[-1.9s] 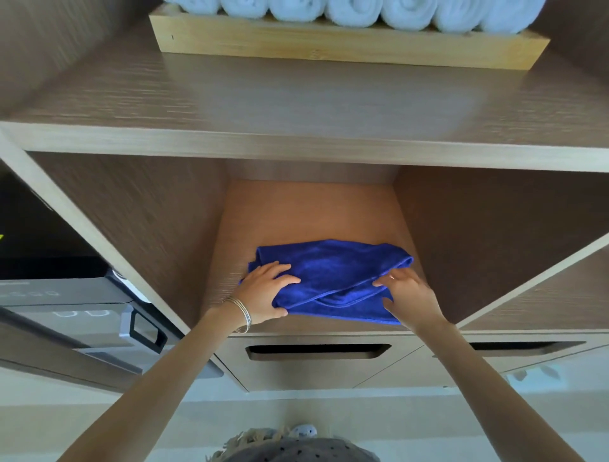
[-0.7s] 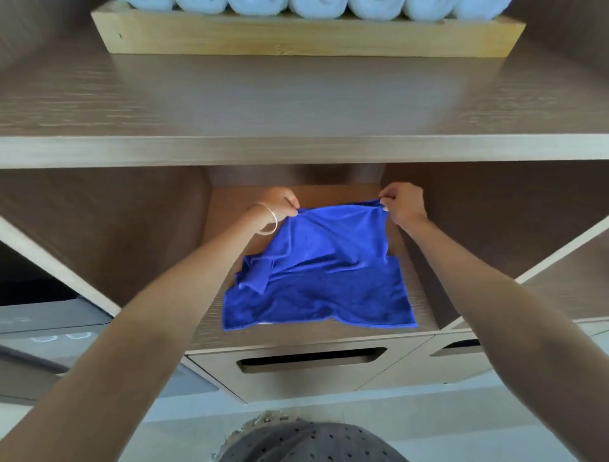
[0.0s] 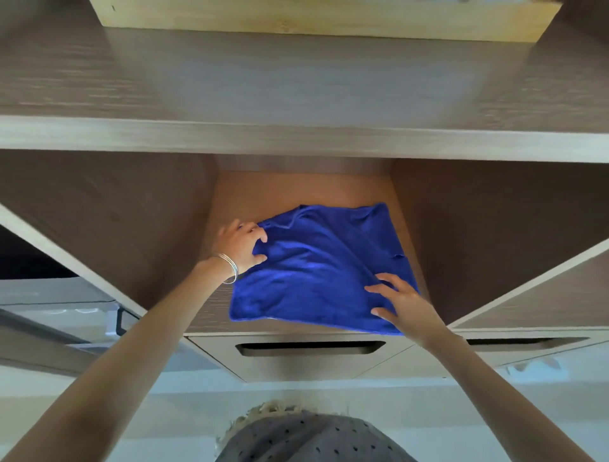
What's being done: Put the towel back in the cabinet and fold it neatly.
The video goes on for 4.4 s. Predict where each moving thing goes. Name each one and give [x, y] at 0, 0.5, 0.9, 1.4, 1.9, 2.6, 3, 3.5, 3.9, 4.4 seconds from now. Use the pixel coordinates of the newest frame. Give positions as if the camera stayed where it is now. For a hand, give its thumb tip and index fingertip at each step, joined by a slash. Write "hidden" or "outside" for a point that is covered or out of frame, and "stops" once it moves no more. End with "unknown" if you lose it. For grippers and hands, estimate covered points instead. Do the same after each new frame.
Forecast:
blue towel: [324, 269] [332, 273] [331, 271] [315, 281] [314, 281] [326, 284] [326, 282] stops
left hand: [265, 253]/[264, 237] [295, 239]/[297, 216] [293, 263]/[293, 235] [261, 235]/[264, 227] [260, 217]/[257, 214] [270, 224]/[267, 220] [248, 213]/[254, 206] [266, 216]/[267, 209] [285, 245]/[271, 210] [304, 275]/[298, 233]
right hand: [373, 306]/[366, 285] [385, 313]/[377, 293] [386, 295]/[376, 276] [371, 288]/[362, 289] [361, 288]/[352, 285] [354, 227]/[354, 225] [375, 213]/[375, 203] [370, 247]/[364, 224] [389, 238]/[382, 228] [396, 227]/[392, 231]

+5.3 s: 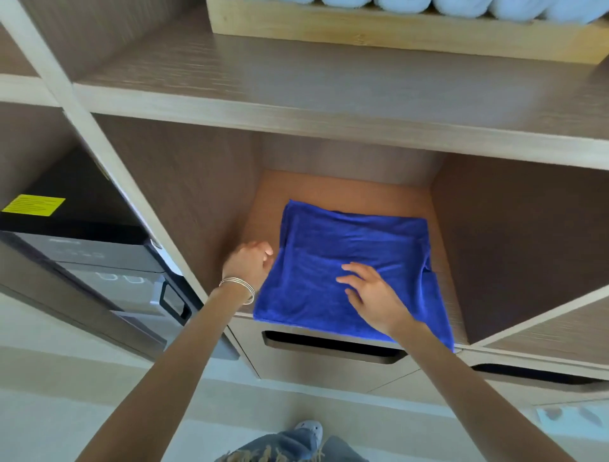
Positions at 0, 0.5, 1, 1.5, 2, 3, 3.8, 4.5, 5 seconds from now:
blue towel: [352, 272] [355, 272] [356, 273] [358, 273] [355, 275] [353, 290] [355, 275] [353, 270] [347, 276]
left hand: [265, 258]/[269, 254] [274, 275]/[270, 274] [268, 279]/[289, 270] [278, 298]/[279, 275] [301, 322]/[307, 292] [278, 326]/[274, 329] [297, 231]/[296, 235] [328, 279]/[328, 250] [302, 271]/[310, 250]
right hand: [349, 286]/[337, 275] [323, 290]/[311, 281] [347, 294]/[334, 287] [340, 318]/[334, 304] [378, 353]/[367, 305] [434, 355]/[430, 351] [421, 252]/[423, 250] [383, 288]/[388, 262] [378, 306]/[382, 282]

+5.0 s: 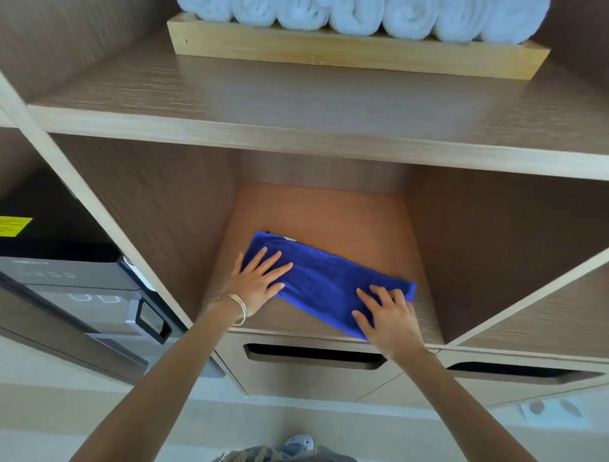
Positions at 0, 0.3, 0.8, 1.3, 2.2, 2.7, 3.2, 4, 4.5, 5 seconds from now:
blue towel: [325, 284] [312, 290] [310, 293] [319, 295] [323, 285] [323, 284] [322, 288] [317, 286] [373, 269] [384, 241]
left hand: [281, 281]/[288, 259] [298, 287]/[293, 266] [291, 305]/[288, 267] [297, 309]/[300, 272] [295, 257]/[298, 234] [311, 313]/[316, 291] [298, 283]/[299, 279] [300, 300]/[305, 274] [359, 283]/[364, 261] [349, 262]/[376, 247]
right hand: [356, 311]/[359, 288] [357, 305]/[340, 302] [330, 300]/[326, 271] [335, 321]/[337, 281] [353, 266]/[356, 241] [347, 319]/[340, 295] [365, 292]/[357, 285] [320, 315]/[323, 284] [394, 303]/[387, 278] [396, 277]/[395, 258]

